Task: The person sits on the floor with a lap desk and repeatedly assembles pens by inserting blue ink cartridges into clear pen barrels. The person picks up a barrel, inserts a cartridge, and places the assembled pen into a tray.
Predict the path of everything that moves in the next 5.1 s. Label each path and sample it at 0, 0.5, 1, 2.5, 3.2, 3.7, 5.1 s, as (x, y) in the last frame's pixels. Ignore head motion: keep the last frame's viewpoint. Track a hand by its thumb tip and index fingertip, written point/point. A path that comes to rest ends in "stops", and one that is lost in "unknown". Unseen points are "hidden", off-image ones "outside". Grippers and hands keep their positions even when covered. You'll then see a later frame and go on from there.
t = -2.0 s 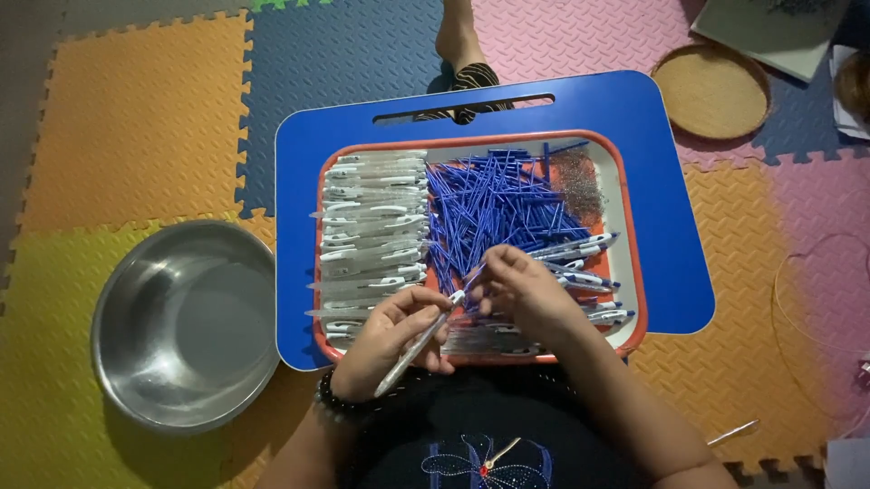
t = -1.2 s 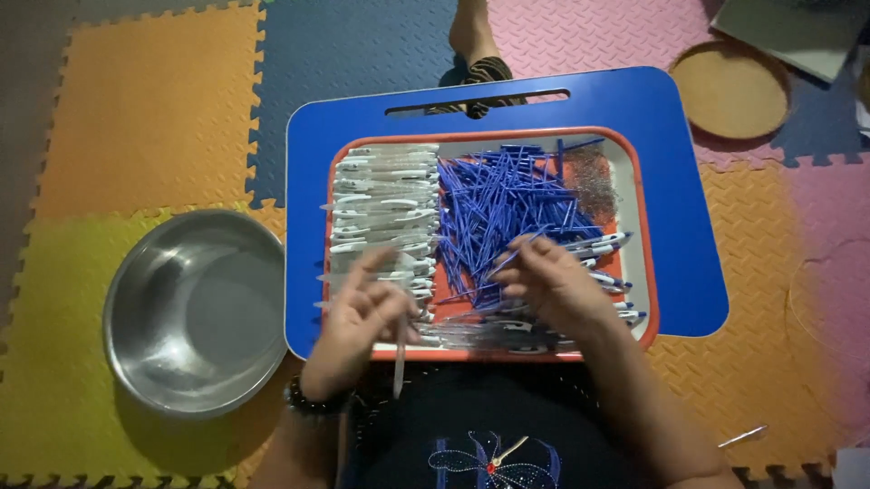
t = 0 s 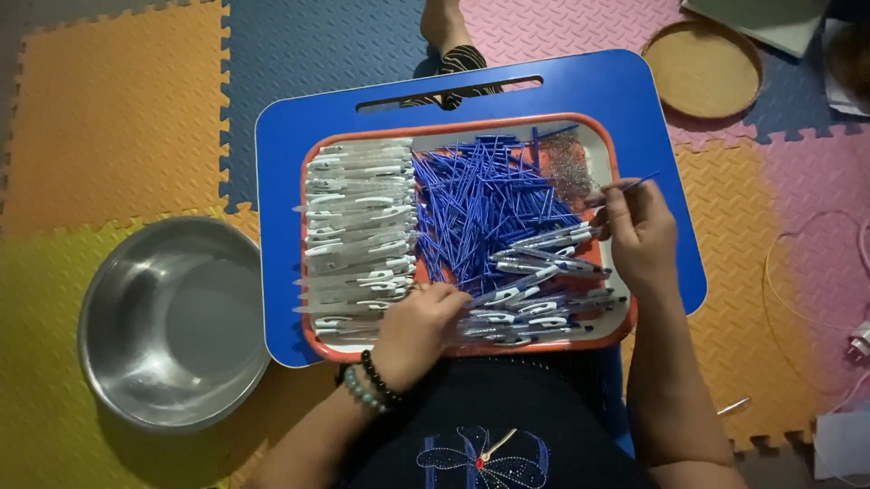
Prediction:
blue ink cartridge: (621, 187) (610, 208) (522, 270) hidden hidden hidden hidden
clear pen barrel with white clip: (478, 302) (478, 306) (464, 300) (457, 308) (448, 344) (427, 333) (415, 355)
left hand: (457, 320)/(467, 302) (471, 307)/(481, 297) (462, 298)/(471, 268) (456, 305)/(463, 273) (451, 339)/(469, 306) (429, 307)/(451, 295) (421, 327)/(440, 322)
right hand: (611, 189)/(607, 189) (596, 212)/(592, 208) (486, 286)/(490, 272) (482, 256)/(490, 212) (538, 209)/(518, 208) (468, 269)/(446, 262) (482, 256)/(468, 263)

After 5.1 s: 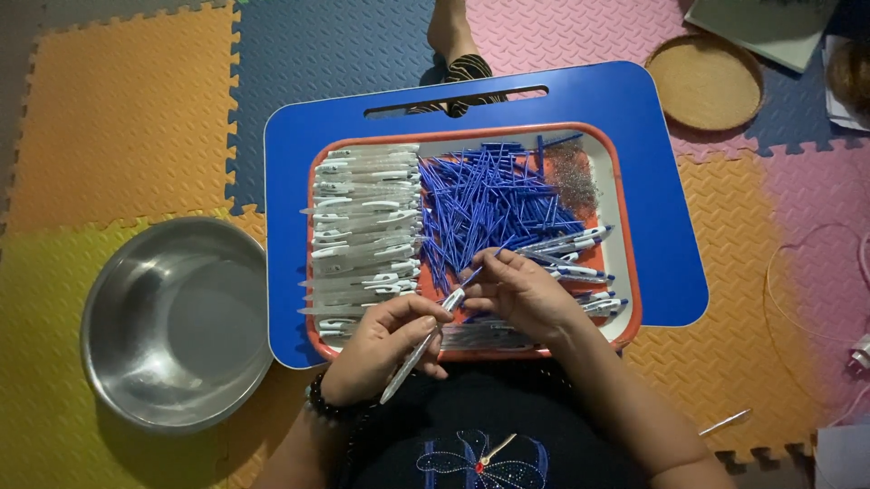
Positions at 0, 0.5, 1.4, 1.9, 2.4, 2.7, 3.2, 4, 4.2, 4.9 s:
clear pen barrel with white clip: (421, 346) (424, 351) (365, 251) hidden hidden hidden hidden hidden hidden hidden
blue ink cartridge: (474, 274) (488, 263) (640, 168) (626, 266) (601, 273) (612, 273) (636, 256) (545, 273) (553, 255) (520, 277)
clear pen barrel with white clip: hidden hidden hidden hidden hidden (544, 269) (541, 277) (487, 298) (474, 290) (477, 288)
left hand: (428, 321)/(446, 317) (433, 325)/(453, 323) (370, 270)/(365, 244) (313, 244)/(307, 210) (263, 236)/(289, 200) (281, 227)/(285, 200) (296, 222)/(312, 193) (486, 315)/(497, 280) (478, 293)/(486, 272) (482, 295)/(486, 269)
right hand: (489, 255)/(475, 262) (491, 255)/(477, 261) (624, 158)/(611, 158) (593, 267)/(593, 247) (570, 282)/(568, 265) (580, 280)/(576, 263) (597, 272)/(596, 260) (516, 285)/(513, 276) (568, 240)/(529, 236) (494, 290)/(501, 273)

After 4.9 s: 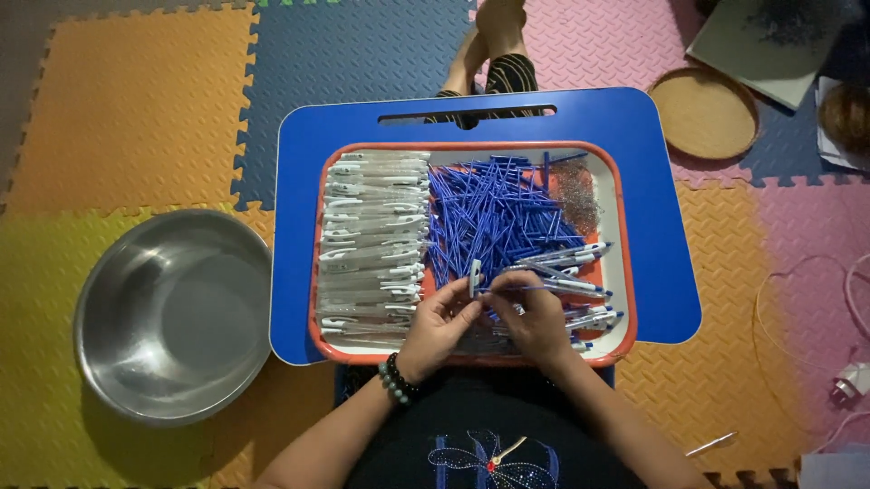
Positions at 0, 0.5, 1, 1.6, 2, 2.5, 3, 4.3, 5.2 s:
blue ink cartridge: (517, 289) (522, 293) (520, 292) (521, 296) (506, 314) hidden hidden hidden hidden
clear pen barrel with white clip: (473, 299) (472, 298) (470, 299) (471, 300) (470, 300) (466, 301) (473, 319) (454, 316) (459, 313)
blue ink cartridge: hidden hidden hidden hidden hidden hidden hidden (504, 272) (508, 295)
left hand: (477, 306)/(482, 280) (474, 308)/(475, 276) (473, 308)/(474, 276) (474, 310)/(472, 276) (474, 309)/(471, 272) (469, 307)/(472, 275) (477, 324)/(490, 294) (454, 312)/(461, 285) (457, 314)/(461, 280)
right hand: (490, 301)/(498, 284) (488, 299)/(493, 282) (489, 298)/(497, 284) (484, 300)/(494, 288) (478, 302)/(485, 293) (502, 279)/(527, 222) (497, 261)/(497, 270) (492, 283)/(491, 277) (471, 304)/(478, 288)

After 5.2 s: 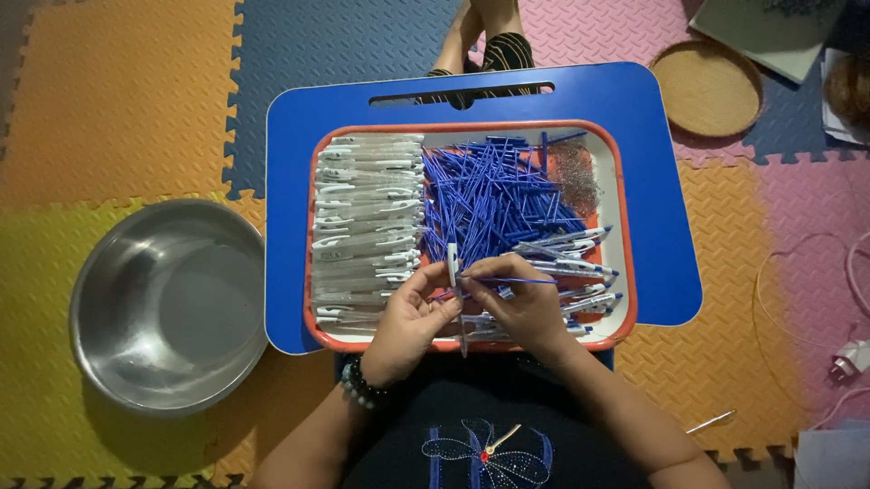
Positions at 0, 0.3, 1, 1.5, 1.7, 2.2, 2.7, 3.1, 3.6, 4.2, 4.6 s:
clear pen barrel with white clip: (458, 299) (458, 298) (456, 300) (467, 320) (463, 330) (449, 333) (428, 333) (417, 327) (413, 334) (409, 337) (346, 223)
blue ink cartridge: hidden hidden hidden hidden hidden hidden hidden (455, 284) (465, 278) (480, 257) (611, 183)
left hand: (456, 300)/(459, 265) (456, 300)/(458, 266) (454, 301)/(459, 267) (467, 325)/(480, 289) (462, 333)/(477, 298) (451, 324)/(462, 281) (439, 297)/(456, 291) (432, 292)/(443, 298) (430, 294)/(441, 298) (428, 299)/(439, 294) (363, 231)/(362, 218)
right hand: (470, 290)/(476, 273) (466, 287)/(476, 276) (486, 268)/(515, 201) (486, 256)/(486, 267) (507, 231)/(496, 244) (484, 257)/(471, 258) (466, 269)/(467, 287) (464, 277)/(454, 283) (485, 252)/(465, 257) (491, 246)/(478, 249) (598, 184)/(593, 183)

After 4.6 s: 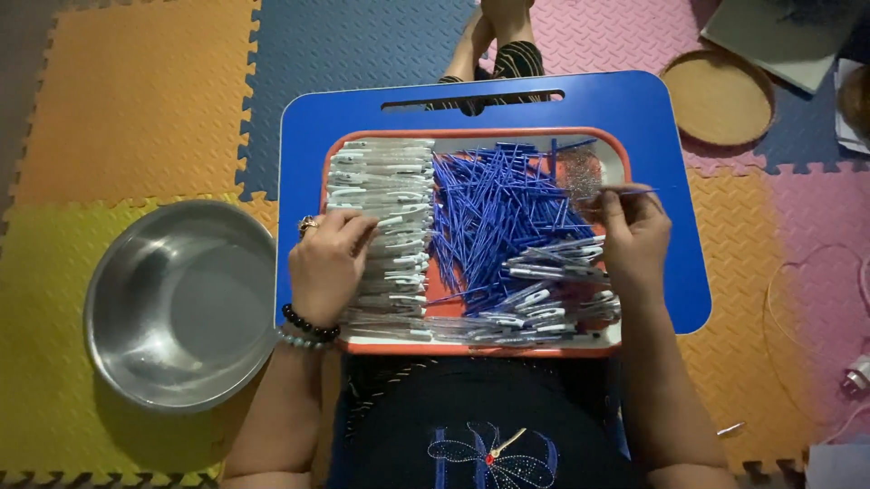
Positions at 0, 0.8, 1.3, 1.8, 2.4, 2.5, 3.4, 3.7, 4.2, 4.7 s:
blue ink cartridge: (621, 192) (623, 225) (575, 277) (570, 282) (604, 232) (598, 245) (521, 285) (521, 287) (521, 293) (523, 284)
clear pen barrel with white clip: hidden hidden (552, 253) (508, 279) (444, 286) (452, 298) (473, 318) (476, 319) (476, 314) (472, 311)
left hand: (375, 234)/(374, 221) (472, 283)/(478, 266) (479, 297)/(485, 275) (486, 326)/(493, 298) (429, 275)/(440, 261) (435, 271)/(451, 257) (456, 277)/(480, 267) (461, 278)/(481, 267) (461, 277)/(480, 263) (458, 277)/(474, 258)
right hand: (609, 192)/(603, 191) (606, 215)/(598, 205) (543, 260)/(544, 246) (528, 256)/(517, 251) (572, 242)/(564, 233) (564, 254)/(551, 248) (485, 301)/(486, 285) (482, 303)/(484, 289) (480, 297)/(487, 284) (487, 289)/(491, 279)

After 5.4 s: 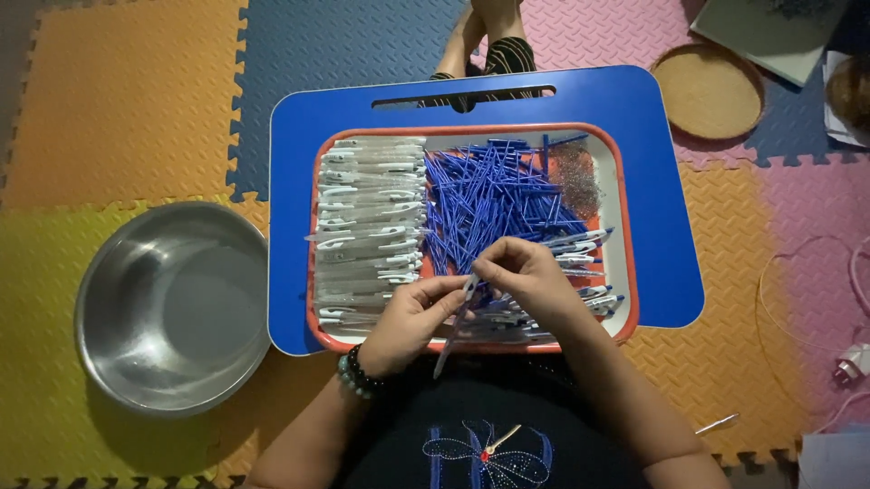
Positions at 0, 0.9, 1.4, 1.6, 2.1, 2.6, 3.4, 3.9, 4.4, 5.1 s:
clear pen barrel with white clip: (455, 325) (430, 332) (422, 343) (428, 343) (426, 341) (360, 299) (358, 249) hidden hidden hidden
blue ink cartridge: hidden hidden (471, 272) (468, 277) (476, 270) (547, 225) (609, 189) (596, 206) (545, 257) (527, 267)
clear pen barrel with white clip: hidden hidden hidden hidden hidden hidden (505, 300) (504, 299) (472, 297) (465, 294)
left hand: (458, 295)/(474, 281) (438, 281)/(455, 274) (439, 290)/(455, 287) (444, 291)/(460, 289) (440, 291)/(456, 288) (345, 258)/(353, 240) (344, 257)/(328, 244) (500, 329)/(508, 315) (467, 267)/(481, 256) (465, 288)/(481, 258)
right hand: (477, 267)/(478, 270) (472, 265)/(454, 275) (496, 240)/(482, 248) (476, 262)/(461, 270) (494, 247)/(481, 254) (552, 213)/(541, 216) (610, 185)/(604, 188) (600, 202)/(587, 207) (512, 274)/(513, 265) (492, 279)/(495, 265)

